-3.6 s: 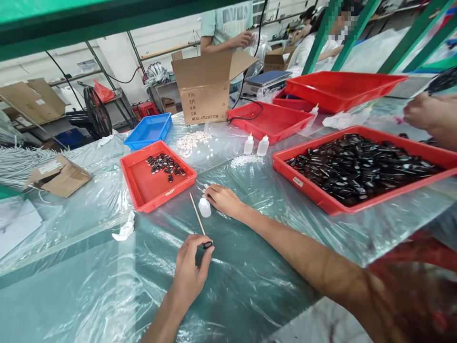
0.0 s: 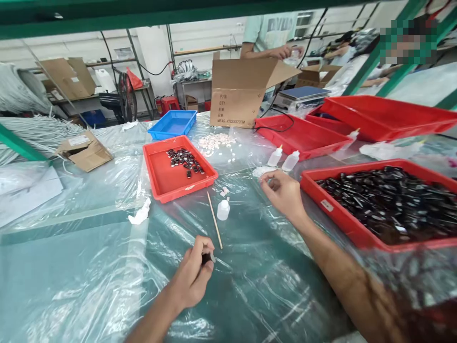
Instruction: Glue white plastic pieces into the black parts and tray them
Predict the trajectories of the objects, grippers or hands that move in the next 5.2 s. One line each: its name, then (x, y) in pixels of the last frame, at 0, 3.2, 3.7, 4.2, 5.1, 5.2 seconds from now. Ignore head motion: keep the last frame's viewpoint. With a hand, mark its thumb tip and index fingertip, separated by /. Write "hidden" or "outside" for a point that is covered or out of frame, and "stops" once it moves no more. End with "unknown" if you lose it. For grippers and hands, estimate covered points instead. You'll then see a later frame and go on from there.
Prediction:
translucent glue squeeze bottle: (224, 210) (224, 210) (224, 210) (224, 210) (228, 227) (228, 226)
small black plastic part: hidden hidden (310, 175) (202, 244) (202, 232) (203, 232)
right hand: (260, 182)/(259, 184) (339, 160)/(348, 156) (317, 178)/(305, 174) (232, 229)/(226, 223) (231, 234)/(223, 223) (231, 233)/(224, 222)

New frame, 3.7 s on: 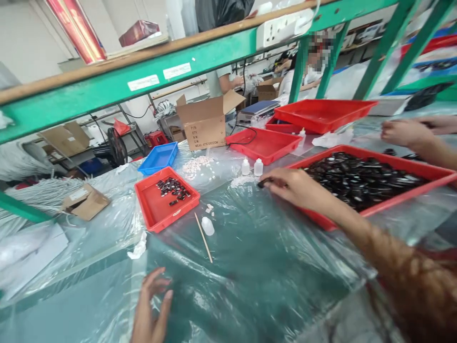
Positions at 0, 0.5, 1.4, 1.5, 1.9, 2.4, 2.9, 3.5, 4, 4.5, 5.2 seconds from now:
translucent glue squeeze bottle: (208, 226) (208, 226) (208, 243) (207, 242) (206, 244) (208, 246) (211, 235) (208, 238) (207, 246) (208, 245) (211, 232)
small black plastic part: (261, 184) (190, 263) (190, 253) stops
right hand: (266, 185)/(258, 183) (209, 244)/(205, 240) (213, 249)/(204, 241) (213, 248)/(203, 239) (212, 250)/(203, 242) (215, 251)/(205, 245) (211, 239)/(209, 232) (209, 241)/(208, 237) (214, 254)/(201, 243) (213, 249)/(201, 243) (212, 238)/(210, 228)

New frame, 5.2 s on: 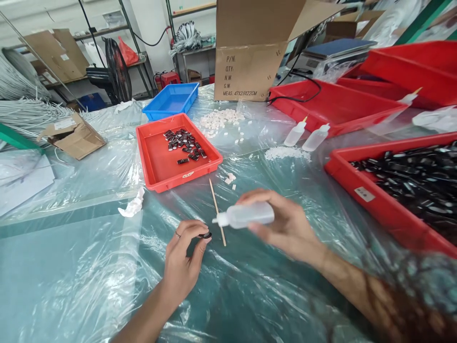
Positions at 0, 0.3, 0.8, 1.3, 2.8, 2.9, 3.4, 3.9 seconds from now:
translucent glue squeeze bottle: (246, 215) (237, 192) (233, 197) stops
small black plastic part: (204, 235) (205, 235) (205, 232) (211, 240) (204, 244) (205, 249) (207, 261) (203, 253)
small white plastic piece: hidden hidden hidden (232, 175) (212, 240) (212, 245) hidden hidden
left hand: (206, 237)/(209, 235) (206, 238)/(208, 235) (208, 240)/(210, 232) (214, 244)/(217, 238) (213, 246)/(213, 244) (216, 247)/(211, 256) (219, 259)/(216, 255) (213, 252)/(210, 251)
right hand: (244, 224)/(244, 209) (236, 200)/(231, 190) (241, 188)/(237, 182) (233, 175)/(234, 178) (242, 200)/(233, 200) (269, 165)/(263, 165) (268, 157)/(271, 158) (265, 168)/(265, 173)

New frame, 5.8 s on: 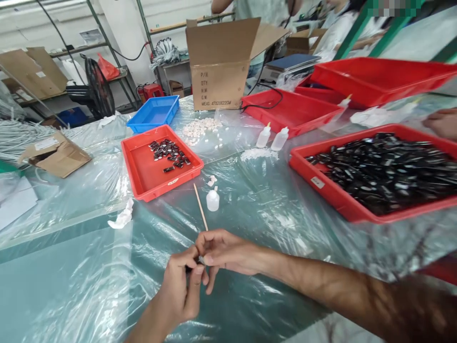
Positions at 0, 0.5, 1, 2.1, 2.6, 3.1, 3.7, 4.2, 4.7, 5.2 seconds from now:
translucent glue squeeze bottle: (213, 200) (213, 200) (213, 200) (213, 200) (213, 200) (213, 200) (213, 205) (211, 229) (212, 234) (214, 238)
small black plastic part: (197, 260) (198, 272) (176, 204) hidden hidden hidden hidden hidden hidden hidden
small black plastic part: hidden hidden hidden hidden hidden (206, 264) (191, 237) (188, 235) (190, 237) (191, 238)
right hand: (202, 267)/(203, 258) (215, 272)/(204, 266) (231, 192)/(225, 203) unknown

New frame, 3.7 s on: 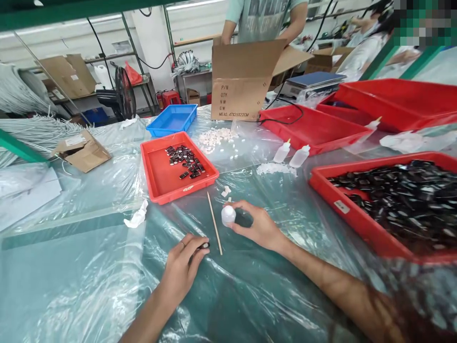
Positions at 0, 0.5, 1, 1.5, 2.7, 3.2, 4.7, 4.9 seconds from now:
translucent glue squeeze bottle: (228, 215) (228, 241) (230, 247) (232, 251) (235, 247) (232, 208) (228, 248) (230, 248)
small black plastic part: (204, 246) (203, 243) (204, 246) (205, 247) (207, 251) (206, 249) (194, 246) (198, 247)
left hand: (205, 249)/(209, 241) (201, 246)/(208, 238) (202, 248)/(209, 240) (204, 249)/(211, 240) (207, 253)/(213, 246) (206, 254)/(213, 245) (196, 248)/(196, 245) (198, 248)/(199, 247)
right hand: (227, 223)/(228, 213) (232, 247)/(223, 233) (234, 254)/(225, 242) (239, 257)/(228, 250) (237, 255)/(230, 242) (230, 217)/(230, 203) (234, 257)/(222, 239) (234, 259)/(225, 241)

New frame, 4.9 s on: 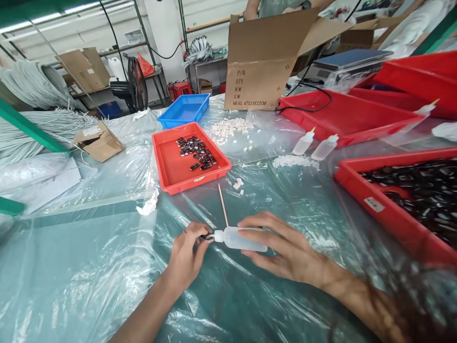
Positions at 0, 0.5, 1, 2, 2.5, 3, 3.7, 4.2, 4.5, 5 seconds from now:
translucent glue squeeze bottle: (241, 239) (246, 245) (247, 245) (234, 213) stops
small black plastic part: (208, 236) (212, 240) (212, 239) (216, 246) (216, 246) (217, 257) hidden hidden hidden (207, 247)
small white plastic piece: hidden hidden hidden hidden (222, 246) (223, 253) hidden hidden hidden (212, 243)
left hand: (208, 238)/(208, 237) (209, 240)/(214, 240) (213, 241)/(214, 239) (219, 250)/(220, 246) (218, 253)/(218, 247) (222, 258)/(220, 258) unknown
right hand: (245, 251)/(237, 230) (251, 256)/(243, 237) (253, 256)/(239, 244) (239, 191)/(235, 193) (232, 249)/(220, 248) (229, 258)/(219, 257) (309, 157)/(301, 156) (281, 164)/(281, 161) (279, 160)/(282, 162) (245, 207)/(249, 206)

